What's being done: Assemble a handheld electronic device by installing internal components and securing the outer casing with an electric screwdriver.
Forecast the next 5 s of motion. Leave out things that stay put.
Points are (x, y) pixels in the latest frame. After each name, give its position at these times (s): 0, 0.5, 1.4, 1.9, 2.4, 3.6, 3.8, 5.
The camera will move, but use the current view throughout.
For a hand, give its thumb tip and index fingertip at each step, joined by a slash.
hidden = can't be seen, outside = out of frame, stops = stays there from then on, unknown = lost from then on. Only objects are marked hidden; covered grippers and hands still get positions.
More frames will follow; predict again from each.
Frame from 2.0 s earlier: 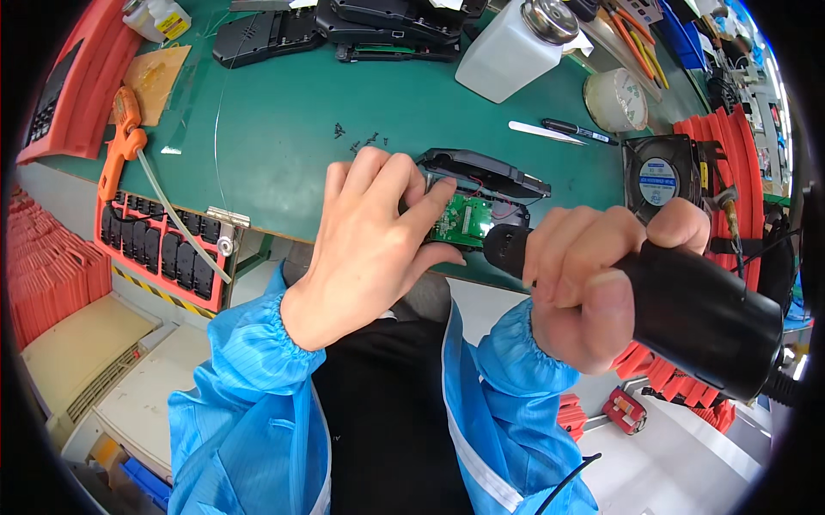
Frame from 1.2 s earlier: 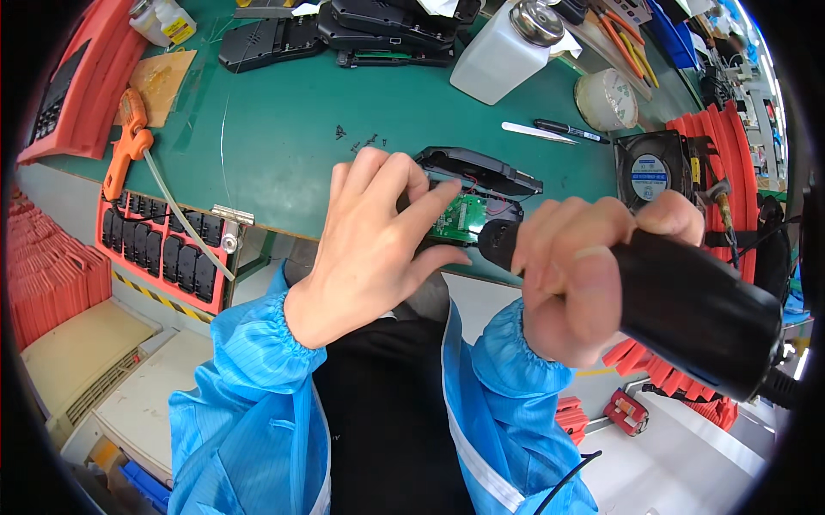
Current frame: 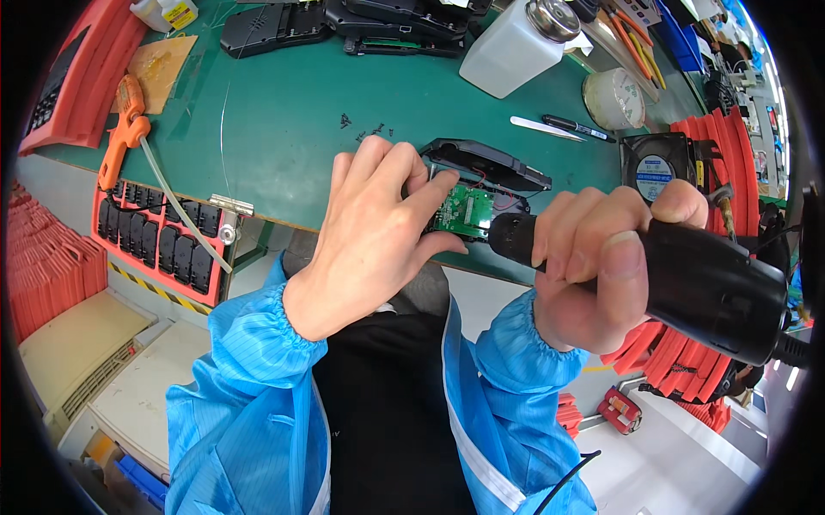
black electric screwdriver: (651, 273) (666, 276) (662, 218) (675, 222) (686, 272) (660, 290) (661, 297) (649, 50)
left hand: (439, 250)/(450, 179) (443, 234)/(451, 211) (441, 246)/(447, 171) (440, 242)/(445, 172) (449, 233)/(449, 203) (437, 243)/(449, 174) (438, 242)/(450, 174) (432, 279)/(449, 239)
right hand: (626, 243)/(667, 172) (701, 285)/(729, 190) (635, 163)/(664, 133) (617, 147)/(654, 145) (704, 284)/(732, 192) (604, 229)/(654, 214) (590, 248)/(661, 233) (604, 171)/(643, 158)

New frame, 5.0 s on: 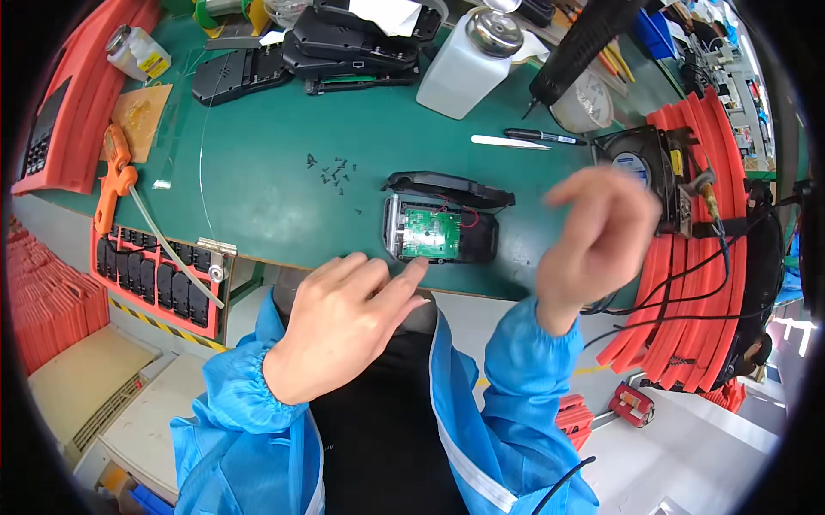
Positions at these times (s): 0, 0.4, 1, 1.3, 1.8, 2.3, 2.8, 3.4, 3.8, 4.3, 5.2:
green circuit board: (431, 233) (427, 232) (428, 228) (429, 228) (431, 210) (441, 192) (436, 197) (417, 199) (409, 200) (430, 201) (439, 198)
black back cover with red wires: (450, 189) (450, 189) (448, 178) (449, 173) (443, 170) (430, 170) stops
black front casing with display: (442, 234) (439, 234) (438, 231) (438, 232) (432, 248) stops
white wiping cloth: (384, 14) (384, 14) (384, 14) (384, 14) (384, 14) (384, 14) (384, 14) (368, 9) (365, 10) (464, 73) (517, 38)
left hand: (408, 302)/(419, 263) (405, 301)/(417, 264) (399, 296)/(411, 256) (400, 298)/(409, 255) (379, 230)/(373, 201) (405, 197)/(400, 184) (409, 205)/(404, 195) stops
right hand: (563, 179)/(603, 161) (473, 263)/(465, 233) (475, 269)/(465, 230) (474, 266)/(466, 233) (484, 235)/(477, 219) (485, 185)/(480, 181) (487, 44)/(532, 29) (346, 7)/outside outside (519, 49)/(499, 55) (536, 79)/(516, 31)

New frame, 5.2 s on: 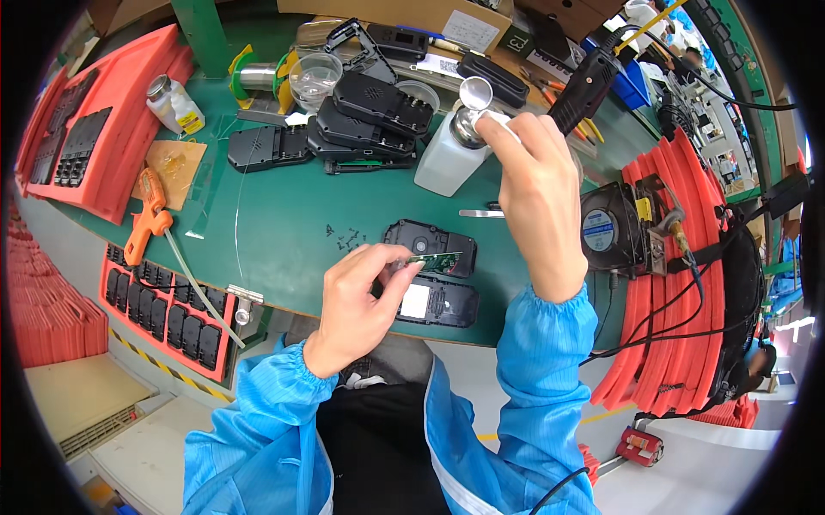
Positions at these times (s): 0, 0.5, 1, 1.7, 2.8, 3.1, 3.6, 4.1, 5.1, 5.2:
green circuit board: (433, 261) (432, 250) (423, 243) (430, 241) (422, 246) (427, 249) (439, 267) (443, 277) (419, 302) (419, 302)
white wiping cloth: (496, 124) (486, 211) (435, 257) (444, 246) (427, 66) (408, 111) stops
left hand: (412, 267)/(408, 257) (412, 254)/(408, 244) (411, 246)/(407, 240) (415, 249)/(414, 239) (410, 252)/(403, 252) (410, 253)/(406, 246) (425, 279)/(429, 252) (427, 288)/(438, 257) (394, 328)/(421, 297) (394, 328)/(421, 297)
right hand: (509, 160)/(492, 124) (500, 236)/(488, 208) (440, 287)/(433, 260) (446, 280)/(441, 250) (416, 103)/(416, 94) (477, 116)/(481, 105) (467, 276)/(465, 262) (464, 294)/(475, 273) (447, 335)/(446, 304) (447, 335)/(445, 304)

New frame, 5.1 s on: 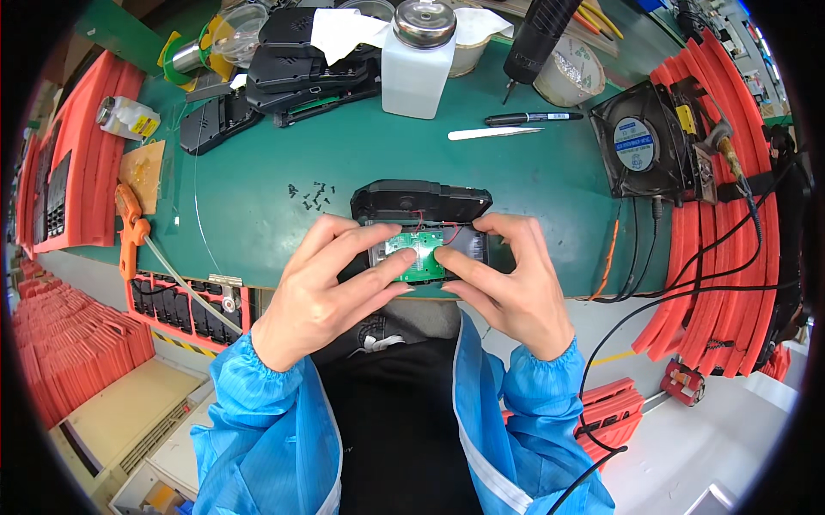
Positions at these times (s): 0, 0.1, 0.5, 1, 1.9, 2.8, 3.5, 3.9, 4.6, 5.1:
black electric screwdriver: (541, 28) (541, 28) (541, 28) (541, 28) (541, 28) (633, 44) (518, 111) (396, 70) (449, 357) (490, 333)
left hand: (390, 290)/(411, 252) (390, 290)/(411, 252) (390, 290)/(410, 253) (384, 298)/(391, 242) (402, 295)/(420, 254) (415, 286)/(423, 250) (417, 285)/(424, 247) (407, 282)/(425, 249) (419, 289)/(422, 254) (410, 286)/(422, 251)

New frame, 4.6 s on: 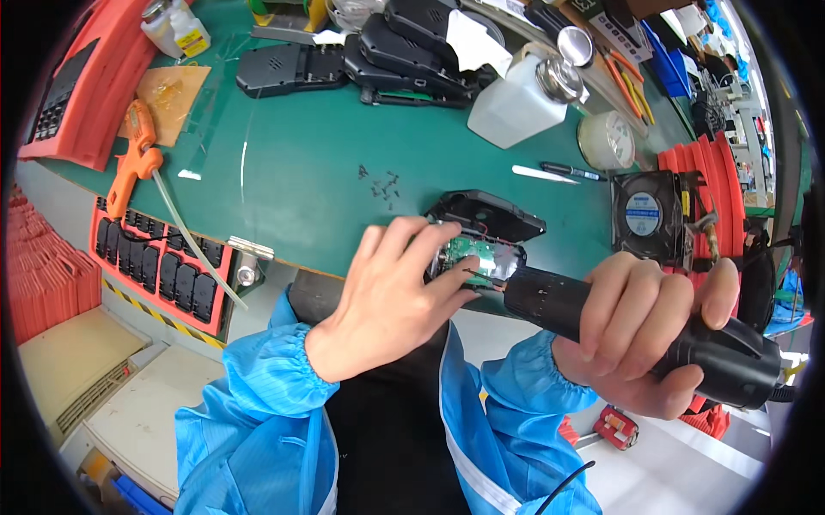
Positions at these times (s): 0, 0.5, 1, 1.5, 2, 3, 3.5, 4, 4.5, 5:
black electric screwdriver: (641, 332) (623, 329) (620, 328) (637, 296) (631, 285) (629, 282) (642, 295) (567, 178) (624, 334) (611, 335)
left hand: (456, 297)/(471, 266) (446, 292)/(470, 263) (443, 294)/(472, 264) (448, 297)/(469, 263) (441, 296)/(469, 264) (440, 294)/(469, 262) (438, 293)/(468, 263) (436, 292)/(467, 260) (449, 300)/(474, 264) (446, 295)/(473, 261)
right hand: (690, 391)/(721, 296) (643, 381)/(678, 302) (643, 379)/(677, 300) (656, 321)/(679, 257) (633, 296)/(657, 229) (613, 262)/(639, 212) (712, 335)/(723, 244) (558, 135)/(558, 63) (677, 397)/(701, 308) (645, 385)/(676, 302)

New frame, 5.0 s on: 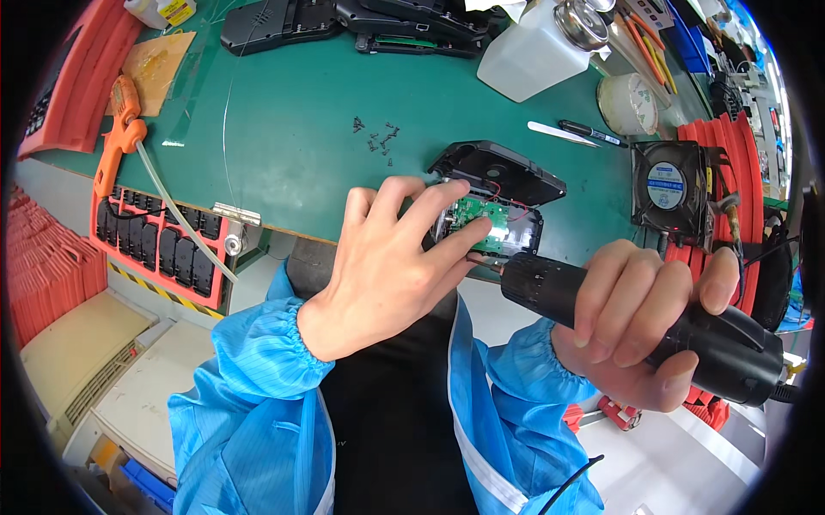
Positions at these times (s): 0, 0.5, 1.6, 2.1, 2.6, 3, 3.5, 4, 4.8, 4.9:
black electric screwdriver: (644, 319) (644, 320) (654, 305) (639, 299) (678, 299) (598, 170) (661, 315) (645, 310) stops
left hand: (452, 263)/(482, 225) (444, 261)/(482, 225) (436, 261)/(478, 225) (437, 257)/(475, 222) (438, 261)/(476, 224) (442, 262)/(469, 234) (454, 273)/(484, 230) (448, 269)/(482, 226) (443, 263)/(483, 224) (442, 263)/(481, 224)
right hand: (680, 385)/(718, 286) (676, 387)/(718, 287) (655, 337)/(698, 251) (633, 310)/(673, 240) (742, 375)/(764, 264) (618, 136)/(613, 30) (720, 393)/(755, 279) (673, 372)/(713, 269) (676, 375)/(721, 252) (672, 384)/(723, 261)

